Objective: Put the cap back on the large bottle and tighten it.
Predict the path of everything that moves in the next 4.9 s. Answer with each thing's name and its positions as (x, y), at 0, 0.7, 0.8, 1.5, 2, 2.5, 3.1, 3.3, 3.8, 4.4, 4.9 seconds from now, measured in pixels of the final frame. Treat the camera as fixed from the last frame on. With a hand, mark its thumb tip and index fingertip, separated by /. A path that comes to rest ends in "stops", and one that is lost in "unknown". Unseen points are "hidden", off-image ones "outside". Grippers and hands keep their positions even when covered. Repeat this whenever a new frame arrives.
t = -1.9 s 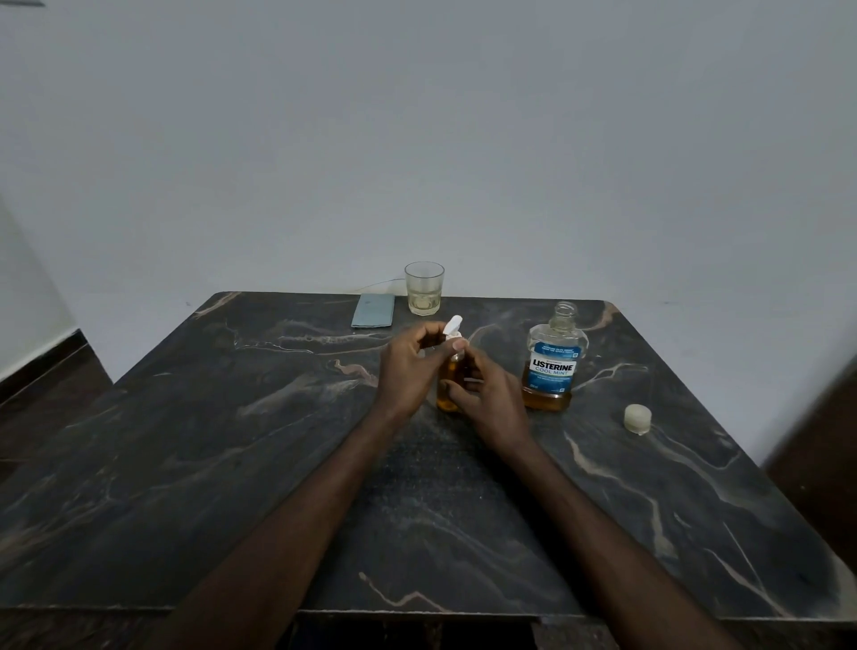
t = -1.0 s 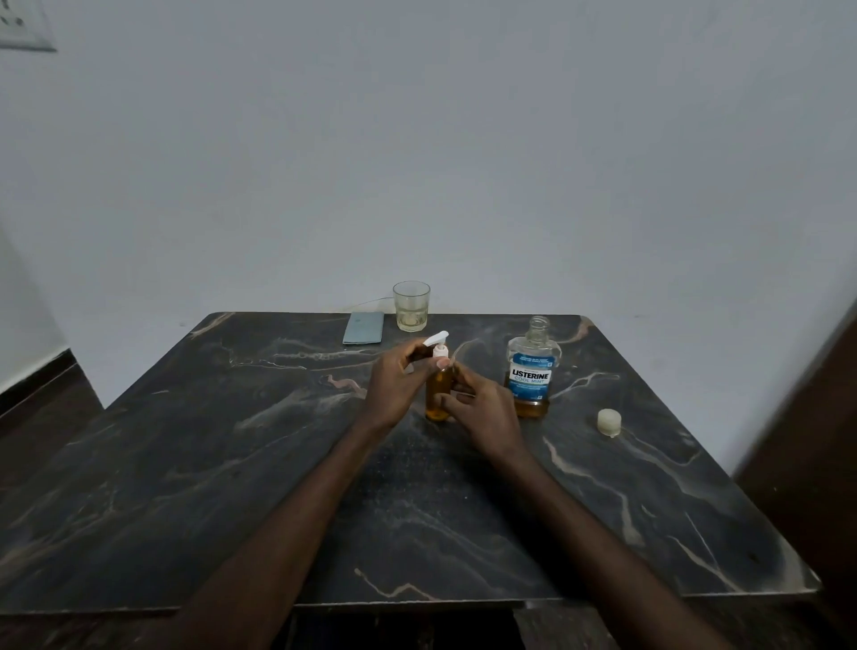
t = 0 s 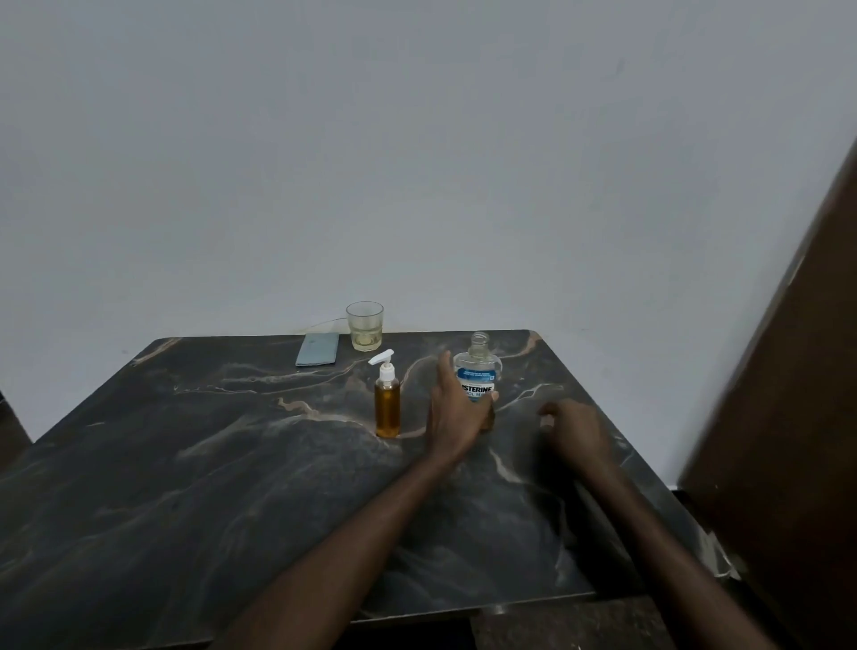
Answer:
large Listerine bottle: (477, 382) (486, 395) (486, 396) (485, 396) (484, 397) (485, 399) (524, 400) (547, 393) (569, 383) stops
off-white screw cap: (548, 421) (495, 336) (495, 337) (488, 348) (485, 355) (487, 355) (533, 351) (557, 346) (579, 338) stops
left hand: (496, 394)/(448, 350) (495, 404)/(461, 368) (495, 405)/(461, 368) (494, 404)/(461, 367) (494, 403)/(465, 369) (496, 405)/(468, 375) (478, 426)/(493, 392) (468, 419)/(483, 400) (471, 416)/(480, 408) (471, 400)/(488, 397) (333, 359)/(333, 326)
right hand: (549, 427)/(539, 416) (508, 344)/(487, 328) (508, 344)/(487, 328) (488, 354)/(485, 344) (479, 359)/(491, 352) (470, 348)/(518, 352) (521, 404)/(537, 394) (548, 399)/(564, 385) (566, 386)/(587, 377) (555, 393)/(606, 378) (373, 418)/(403, 366)

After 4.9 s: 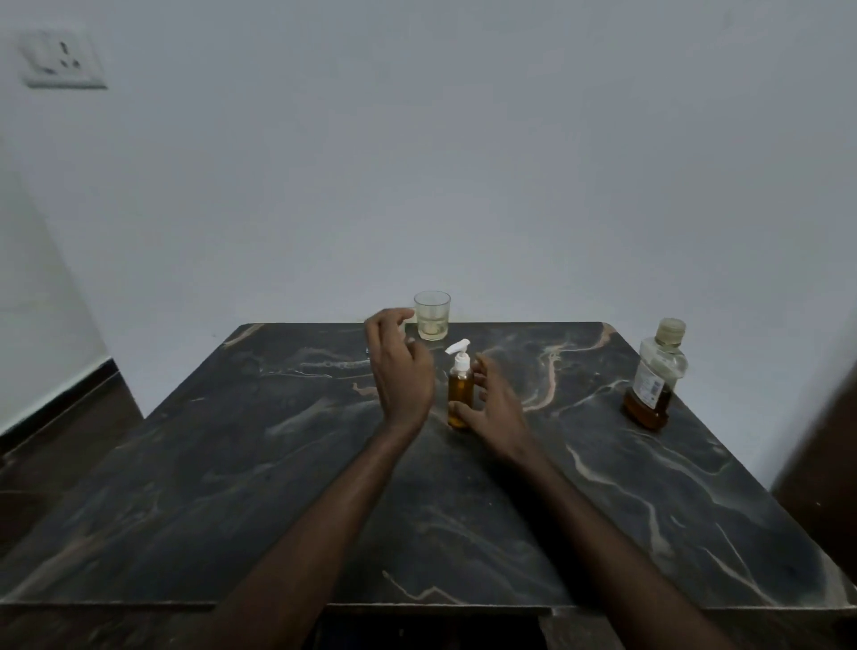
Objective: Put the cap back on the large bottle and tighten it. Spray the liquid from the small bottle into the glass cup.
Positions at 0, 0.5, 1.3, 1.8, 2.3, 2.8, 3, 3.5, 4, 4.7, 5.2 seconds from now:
small amber pump bottle: (461, 395) (494, 389) (492, 387) (494, 392) (485, 378) stops
clear glass cup: (431, 316) (431, 316) (434, 320) (435, 378) stops
left hand: (410, 347)/(411, 314) (431, 349)/(406, 327) (453, 326)/(415, 311) (455, 397)/(420, 359) stops
right hand: (447, 406)/(475, 355) (475, 395)/(490, 355) (481, 388)/(500, 331) (483, 384)/(514, 317) (475, 385)/(459, 336) (462, 386)/(453, 346) (468, 388)/(454, 356) (469, 387)/(451, 352) (464, 387)/(450, 346) (467, 385)/(458, 351) (471, 381)/(459, 345)

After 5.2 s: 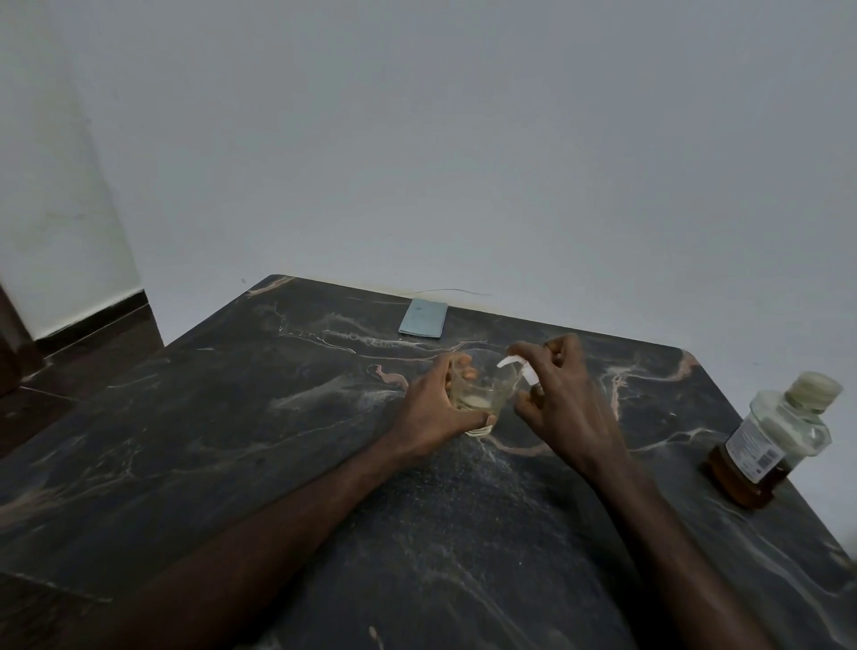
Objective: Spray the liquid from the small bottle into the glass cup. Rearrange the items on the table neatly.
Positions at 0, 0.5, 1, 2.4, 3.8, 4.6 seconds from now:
small amber pump bottle: (536, 393) (535, 398) (552, 408) (556, 409) (554, 403) (535, 316)
clear glass cup: (481, 393) (480, 394) (475, 384) (486, 300) stops
left hand: (492, 418)/(469, 358) (490, 417)/(468, 359) (489, 412)/(458, 353) (481, 326)/(464, 312) (474, 374)/(475, 377) (477, 370)/(478, 363)
right hand: (521, 398)/(516, 350) (521, 397)/(517, 362) (529, 384)/(549, 360) (530, 400)/(543, 373) (538, 409)/(573, 383) (527, 321)/(548, 314)

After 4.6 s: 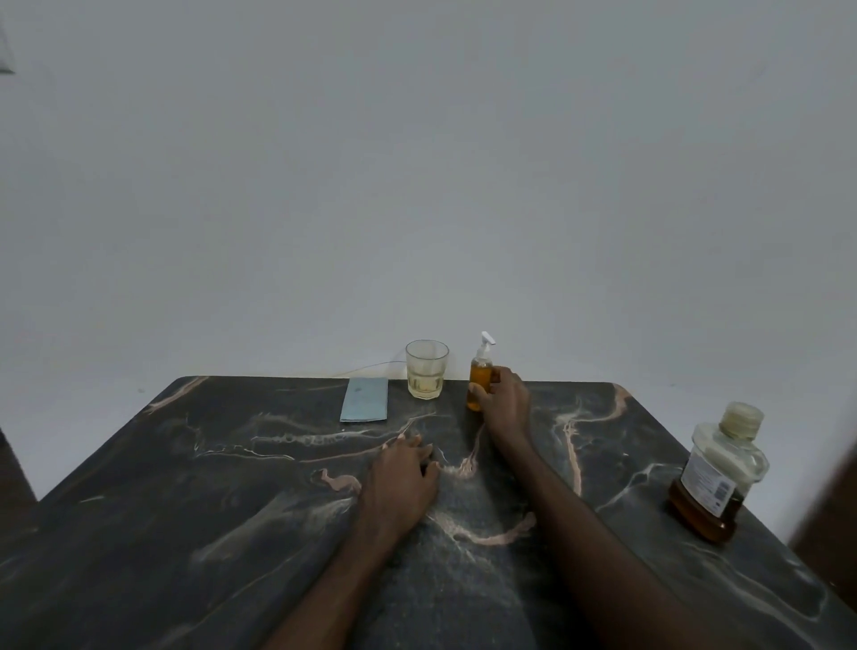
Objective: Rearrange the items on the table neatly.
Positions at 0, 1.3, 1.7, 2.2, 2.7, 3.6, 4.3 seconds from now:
small amber pump bottle: (479, 379) (488, 363) stops
large Listerine bottle: (718, 477) (718, 477) (718, 477) (718, 477) (710, 472) (647, 470) (577, 400)
off-white screw cap: (741, 421) (741, 421) (741, 421) (741, 421) (729, 420) (661, 414) (586, 355)
left hand: (435, 453)/(434, 443) (432, 454)/(428, 444) (432, 458)/(429, 458) (442, 469)/(444, 488) (703, 539)/(669, 480) (618, 503)/(615, 491) (560, 434)/(552, 430)
right hand: (472, 386)/(490, 374) (479, 381)/(499, 371) (482, 398)/(510, 379) (669, 589)/(674, 574) (703, 541)/(691, 523) (662, 510)/(671, 493) (588, 428)/(593, 424)

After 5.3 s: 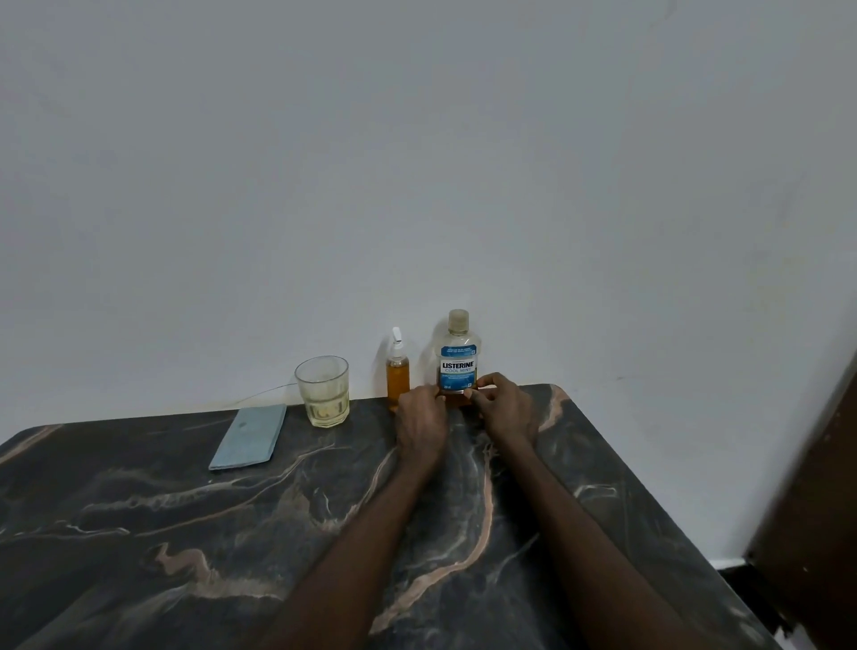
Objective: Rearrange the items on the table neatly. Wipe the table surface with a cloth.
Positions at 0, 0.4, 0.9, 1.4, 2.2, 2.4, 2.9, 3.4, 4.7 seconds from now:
folded light blue cloth: (249, 437) (249, 437) (249, 437) (255, 428) (255, 445) (240, 485) (231, 586) outside (540, 547)
left hand: (437, 395)/(433, 391) (429, 406)/(436, 421) (304, 502)/(297, 461) (243, 459)/(224, 425) (266, 475)/(254, 442) (250, 532)/(238, 487) outside/(224, 601) outside (159, 617)/(179, 564)
right hand: (468, 389)/(480, 385) (484, 422)/(494, 408) (358, 529)/(373, 492) (283, 536)/(301, 485) (297, 521)/(317, 480) (318, 516)/(313, 502) (387, 595)/(391, 594) outside/(341, 639) (535, 563)/(534, 513)

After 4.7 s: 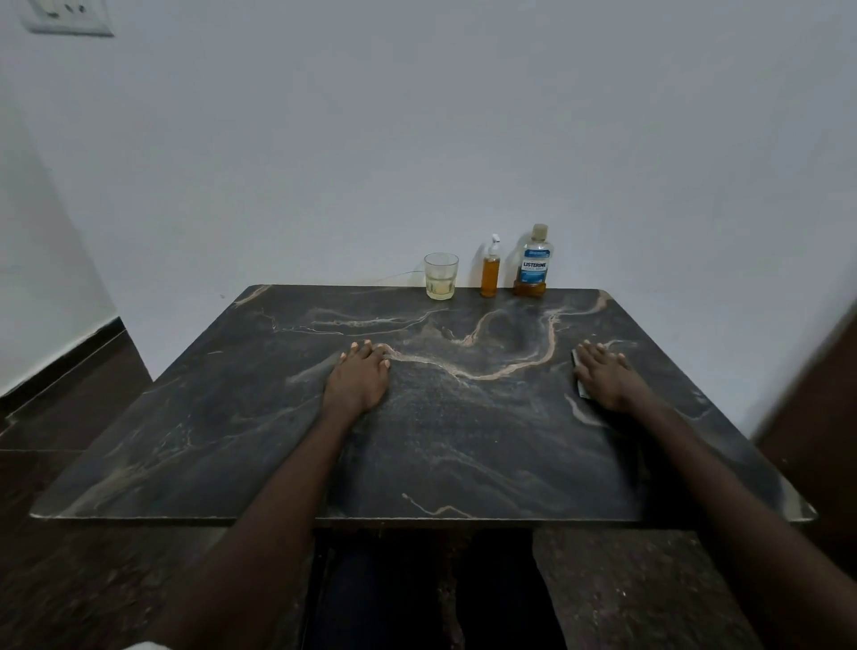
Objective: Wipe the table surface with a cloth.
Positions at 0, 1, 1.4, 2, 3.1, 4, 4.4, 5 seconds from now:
folded light blue cloth: (581, 375) (408, 359) (552, 345) (488, 446) (603, 368) (407, 348) (517, 330) (571, 409)
right hand: (581, 364)/(582, 347) (404, 341)/(413, 323) (549, 340)/(554, 319) (481, 431)/(498, 398) (603, 363)/(609, 344) (402, 346)/(415, 328) (513, 326)/(523, 310) (567, 405)/(580, 380)

